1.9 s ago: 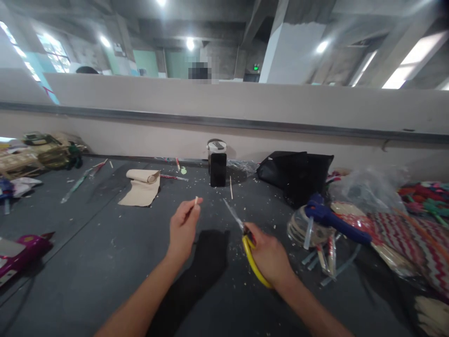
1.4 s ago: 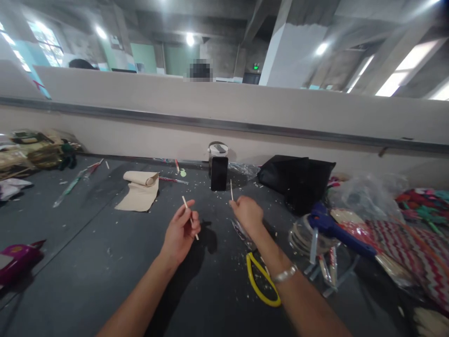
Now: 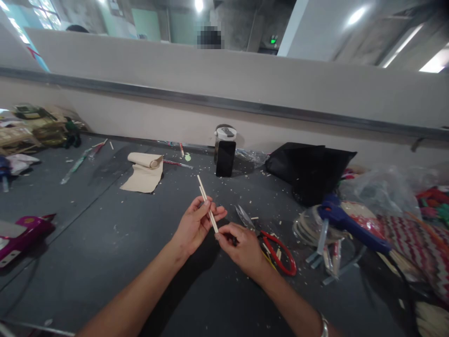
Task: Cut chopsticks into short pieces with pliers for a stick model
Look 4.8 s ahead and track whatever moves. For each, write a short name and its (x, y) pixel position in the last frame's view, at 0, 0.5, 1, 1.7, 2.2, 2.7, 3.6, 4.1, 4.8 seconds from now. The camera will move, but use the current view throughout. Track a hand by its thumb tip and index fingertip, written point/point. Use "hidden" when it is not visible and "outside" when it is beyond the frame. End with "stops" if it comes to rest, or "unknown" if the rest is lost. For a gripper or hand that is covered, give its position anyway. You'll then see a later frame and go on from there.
short wooden stick: (208, 211) (210, 213) (197, 203) (212, 213) (211, 216) (210, 215) (217, 232) (210, 215) (211, 213)
thin wooden stick: (208, 204) (211, 206) (211, 222) (215, 212) (214, 214) (213, 214) (235, 224) (212, 212) (214, 212)
left hand: (212, 202)/(211, 201) (213, 203)/(216, 199) (199, 194)/(199, 192) (210, 201)/(213, 203) (211, 203)/(213, 206) (210, 203)/(213, 205) (228, 227)/(232, 232) (213, 207)/(214, 204) (216, 210)/(216, 206)
right hand: (218, 234)/(218, 239) (220, 236)/(218, 242) (224, 239)/(220, 239) (223, 226)/(216, 233) (219, 230)/(216, 241) (220, 229)/(215, 237) (241, 214)/(238, 203) (216, 241)/(224, 204) (217, 241)/(220, 208)

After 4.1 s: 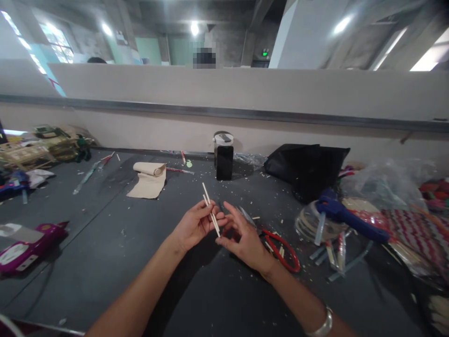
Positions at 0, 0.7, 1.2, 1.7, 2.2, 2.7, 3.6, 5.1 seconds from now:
scissors with red and yellow handles: (265, 240) (265, 240) (265, 240) (265, 240) (265, 240) (257, 237) (262, 226) (248, 228)
short wooden stick: (211, 215) (212, 213) (214, 214) (209, 211) (204, 208) (199, 202) (211, 206) (222, 209)
thin wooden stick: (211, 208) (213, 208) (214, 208) (208, 205) (203, 202) (198, 195) (213, 199) (229, 205)
left hand: (214, 208)/(215, 204) (217, 210)/(217, 206) (217, 210)/(221, 206) (213, 205)/(216, 206) (209, 202)/(209, 204) (204, 196)/(206, 202) (218, 207)/(219, 215) (209, 219)/(219, 220)
right hand: (218, 240)/(224, 204) (219, 239)/(221, 208) (220, 237)/(220, 210) (221, 235)/(220, 210) (228, 227)/(223, 211) (268, 257)/(263, 233) (255, 227)/(247, 204) (246, 229)/(233, 212)

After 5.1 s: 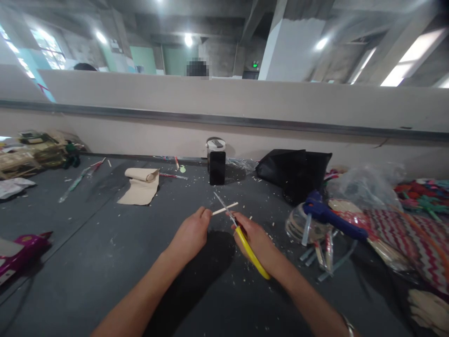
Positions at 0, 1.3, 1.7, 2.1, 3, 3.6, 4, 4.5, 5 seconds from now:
scissors with red and yellow handles: (239, 231) (235, 231) (232, 233) (232, 237) (238, 250) stops
short wooden stick: (215, 213) (213, 212) (204, 207) (185, 214) (197, 225) (207, 210) (202, 211) (199, 205) (200, 205)
thin wooden stick: (222, 210) (219, 209) (208, 204) (188, 214) (199, 226) (207, 208) (202, 209) (199, 203) (200, 202)
left hand: (202, 224)/(212, 224) (196, 226)/(207, 222) (196, 215)/(202, 219) (191, 209)/(198, 208) (198, 221)/(206, 226) (193, 214)/(193, 217) (185, 211)/(187, 209) (180, 205)/(181, 203) (181, 206)/(181, 206)
right hand: (238, 233)/(225, 216) (230, 229)/(225, 224) (229, 231)/(223, 228) (232, 239)/(227, 228) (208, 201)/(210, 204) (223, 200)/(226, 204) (219, 205)/(219, 211) (219, 202)/(219, 207) (219, 200)/(218, 202)

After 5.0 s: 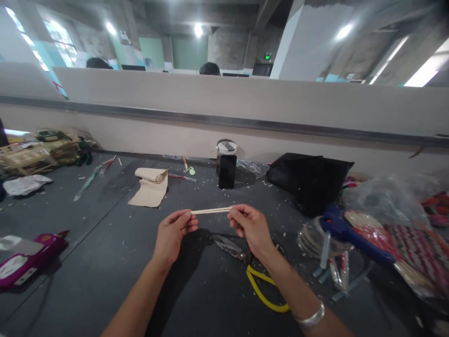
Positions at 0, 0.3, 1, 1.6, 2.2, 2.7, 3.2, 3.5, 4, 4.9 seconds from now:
short wooden stick: (211, 213) (213, 211) (202, 219) (203, 220) (204, 213) (205, 212) (205, 213) (202, 215) (196, 215) (197, 218)
thin wooden stick: (211, 210) (213, 209) (202, 217) (203, 218) (204, 212) (205, 209) (205, 210) (202, 213) (196, 213) (197, 216)
left hand: (192, 213)/(192, 212) (193, 213)/(193, 213) (200, 218)/(201, 219) (201, 220)/(202, 217) (185, 210)/(184, 210) (186, 209)/(188, 206) (185, 208)/(187, 207) (194, 212)/(198, 208) (191, 210)/(193, 208) (195, 213)/(195, 212)
right hand: (232, 209)/(230, 211) (231, 210)/(228, 206) (203, 218)/(203, 221) (203, 221)/(202, 224) (221, 221)/(218, 215) (226, 215)/(224, 216) (225, 217)/(223, 218) (223, 219)/(221, 220) (217, 228)/(213, 226) (216, 227)/(213, 229)

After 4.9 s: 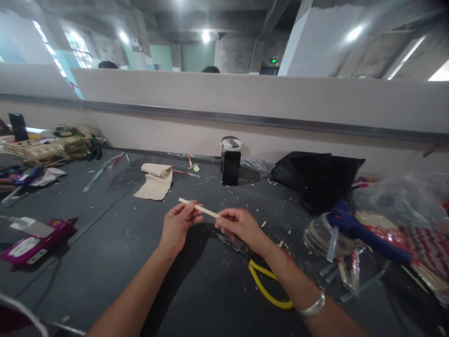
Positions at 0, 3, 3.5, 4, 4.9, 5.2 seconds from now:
short wooden stick: (199, 209) (212, 221) stops
thin wooden stick: (199, 207) (214, 215) stops
pair of wooden chopsticks: (343, 271) hidden hidden (224, 254) (223, 212) (232, 232)
clear and red plastic chopstick wrapper: (342, 268) hidden hidden (224, 254) (222, 214) (230, 237)
left hand: (197, 204)/(198, 204) (208, 227)/(210, 225) (212, 230)/(213, 228) (207, 204)/(218, 212) (226, 213)/(227, 226) (229, 247)/(229, 263)

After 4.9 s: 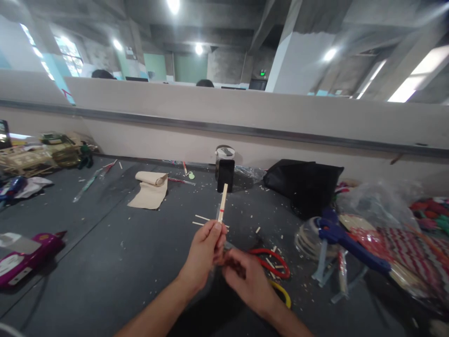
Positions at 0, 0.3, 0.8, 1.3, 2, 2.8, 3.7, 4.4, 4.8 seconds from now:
short wooden stick: (208, 227) (208, 227) (208, 227) (208, 227) (212, 227) (214, 224) (206, 219) stops
pair of wooden chopsticks: (220, 220) (230, 240) (238, 224) (204, 211) (184, 198) (188, 201) (201, 203) stops
clear and red plastic chopstick wrapper: (220, 222) (228, 244) hidden hidden hidden hidden hidden hidden hidden
left hand: (224, 221)/(225, 233) (228, 254)/(228, 270) unknown
right hand: (222, 260)/(221, 265) (254, 221)/(247, 216) (279, 211)/(274, 214) (239, 215)/(239, 219) (225, 223)/(222, 224) (227, 233)/(227, 234) (213, 223)/(212, 226) (212, 229)/(211, 229) (213, 229)/(211, 229)

